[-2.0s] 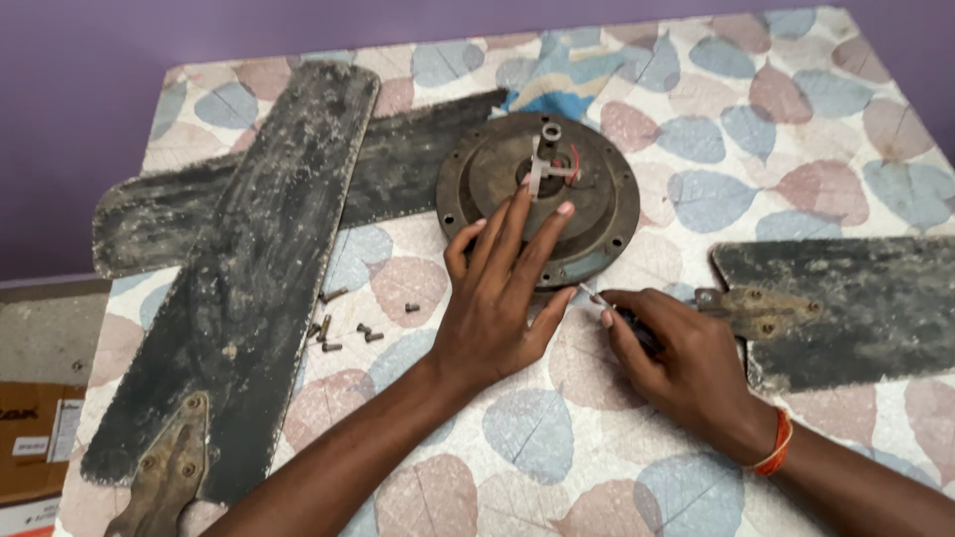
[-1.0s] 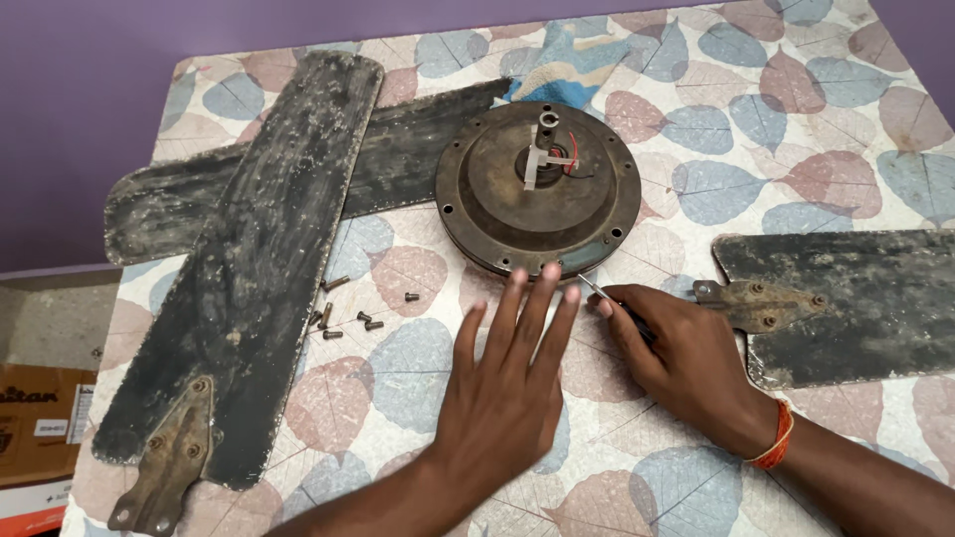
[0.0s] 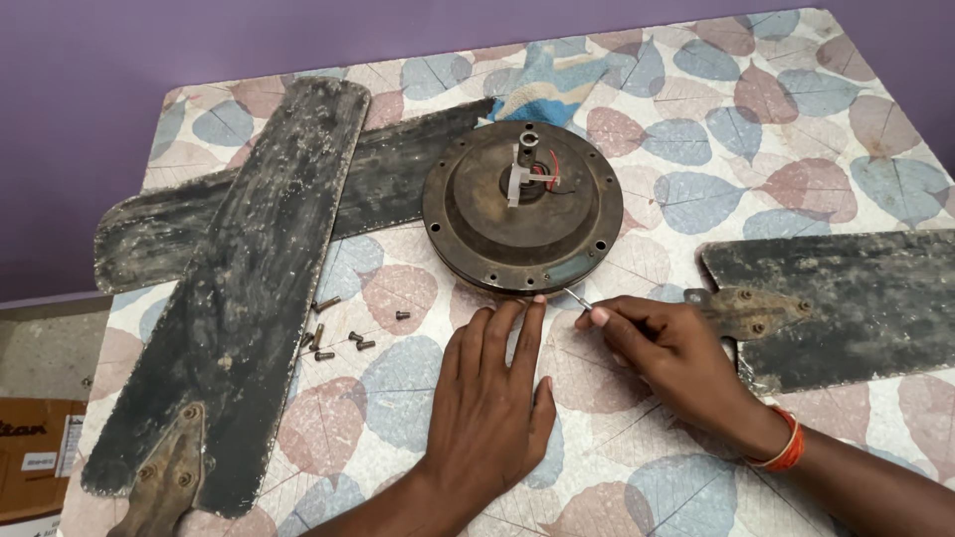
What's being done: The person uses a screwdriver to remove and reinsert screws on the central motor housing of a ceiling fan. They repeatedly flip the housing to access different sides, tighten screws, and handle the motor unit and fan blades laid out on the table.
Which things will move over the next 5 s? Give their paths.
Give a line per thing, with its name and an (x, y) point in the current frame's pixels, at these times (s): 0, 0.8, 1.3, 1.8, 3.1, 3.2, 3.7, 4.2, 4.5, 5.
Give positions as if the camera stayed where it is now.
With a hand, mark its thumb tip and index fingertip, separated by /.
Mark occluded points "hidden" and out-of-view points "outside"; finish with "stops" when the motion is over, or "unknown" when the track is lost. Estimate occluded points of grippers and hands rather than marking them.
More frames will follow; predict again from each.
small screwdriver: (612, 319) (597, 315) (591, 302) (584, 304) (599, 309) (601, 309) (593, 309) (580, 302) (574, 297) (579, 290)
left hand: (547, 385)/(530, 301) (546, 311)/(412, 194) (552, 307)/(409, 202) (549, 312)/(412, 204) (551, 307)/(423, 198) (550, 304)/(425, 195) (556, 300)/(417, 205) (556, 303)/(422, 201) (556, 303)/(420, 206) (548, 304)/(441, 202)
right hand: (597, 316)/(579, 324) (587, 318)/(611, 317) (611, 324)/(611, 297) (647, 319)/(617, 303) (584, 310)/(609, 316) (587, 310)/(606, 316) (590, 319)/(607, 308) (607, 326)/(582, 299) (637, 324)/(593, 294) (636, 306)/(595, 286)

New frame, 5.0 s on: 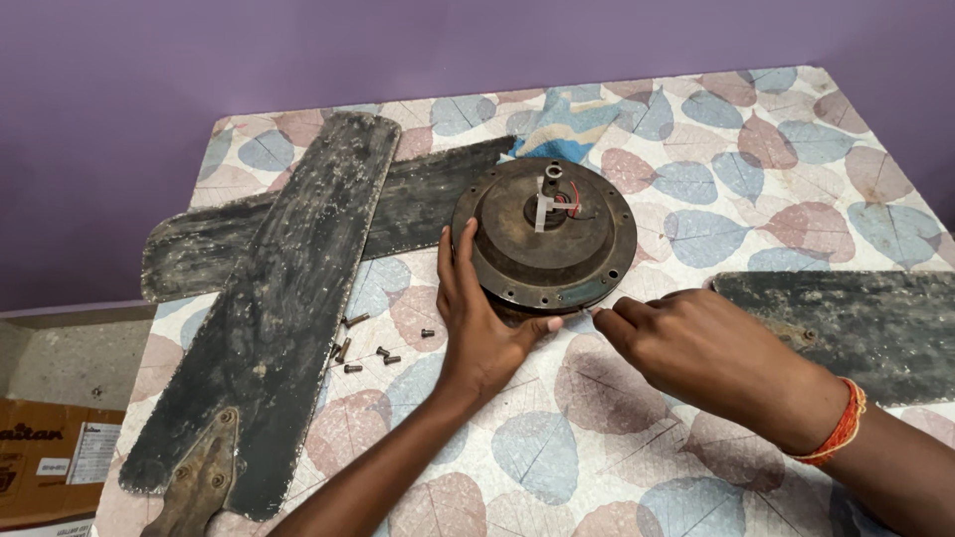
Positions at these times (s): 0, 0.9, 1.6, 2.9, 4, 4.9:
small screwdriver: (595, 313) (638, 349) (600, 319) (627, 330) (607, 312) (573, 329)
left hand: (566, 325)/(468, 228) (559, 323)/(437, 218) (561, 318)/(424, 221) (528, 311)/(532, 285) (530, 284)/(541, 256) (517, 292)/(450, 228)
right hand: (649, 329)/(610, 309) (639, 366)/(639, 341) (585, 332)/(563, 265) (609, 295)/(598, 266) (571, 309)/(570, 236) (562, 300)/(558, 244)

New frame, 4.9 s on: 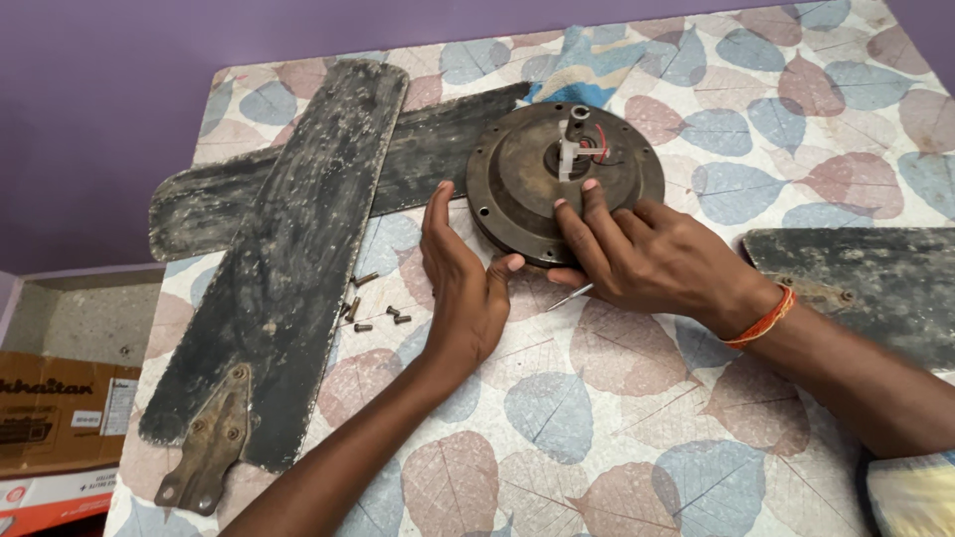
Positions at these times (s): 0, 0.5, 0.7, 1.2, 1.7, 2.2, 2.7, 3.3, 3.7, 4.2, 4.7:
round metal fan motor housing: (564, 183) (563, 187) (561, 188) (572, 185) (576, 188) (581, 181) (578, 167) (591, 152) (588, 161) (586, 161) (578, 169)
small screwdriver: (585, 291) (580, 297) (576, 297) (579, 295) (621, 291) (647, 276) (640, 231) (647, 243) (645, 230) (647, 230) (680, 252)
left hand: (525, 252)/(453, 182) (526, 258)/(455, 188) (521, 262)/(452, 186) (528, 256)/(473, 178) (521, 258)/(530, 211) (552, 244)/(560, 198) (557, 202)/(573, 175) (579, 181)/(598, 159) (587, 198)/(604, 174) (587, 217)/(609, 192) (602, 240)/(636, 215)
right hand: (574, 260)/(570, 200) (560, 266)/(549, 200) (558, 274)/(556, 195) (565, 272)/(578, 199) (608, 275)/(597, 205) (629, 285)/(612, 195) (612, 242)/(617, 160) (612, 230)/(637, 162) (627, 224)/(641, 140) (630, 231)/(641, 147) (636, 277)/(654, 179)

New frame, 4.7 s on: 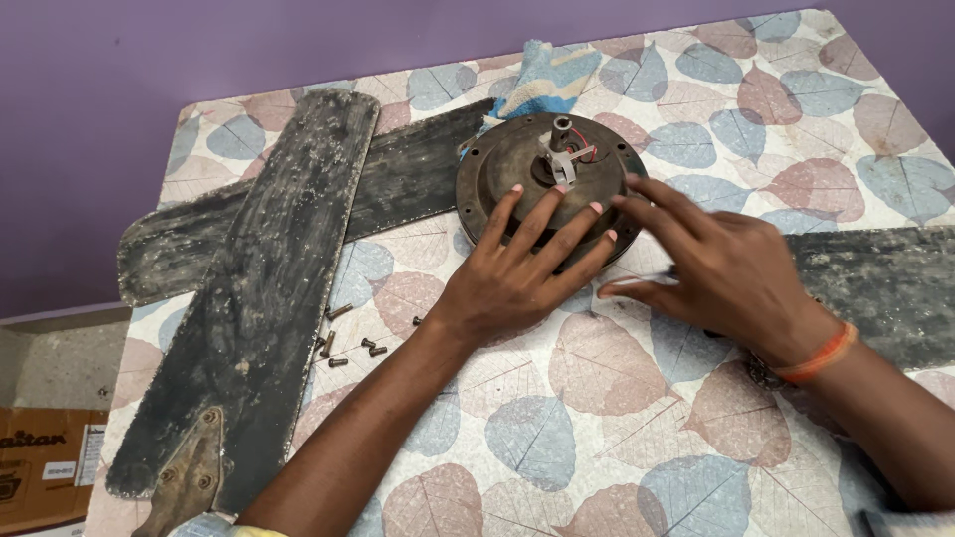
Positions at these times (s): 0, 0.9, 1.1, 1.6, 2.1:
small screwdriver: (657, 277) (682, 297) (680, 296) (681, 292) (678, 287)
left hand: (580, 266)/(612, 240) (593, 280)/(603, 234) (593, 280)/(603, 234) (598, 287)/(607, 227) (597, 289)/(605, 233)
right hand: (614, 303)/(627, 204) (657, 305)/(667, 284) (654, 296)/(656, 279) stops

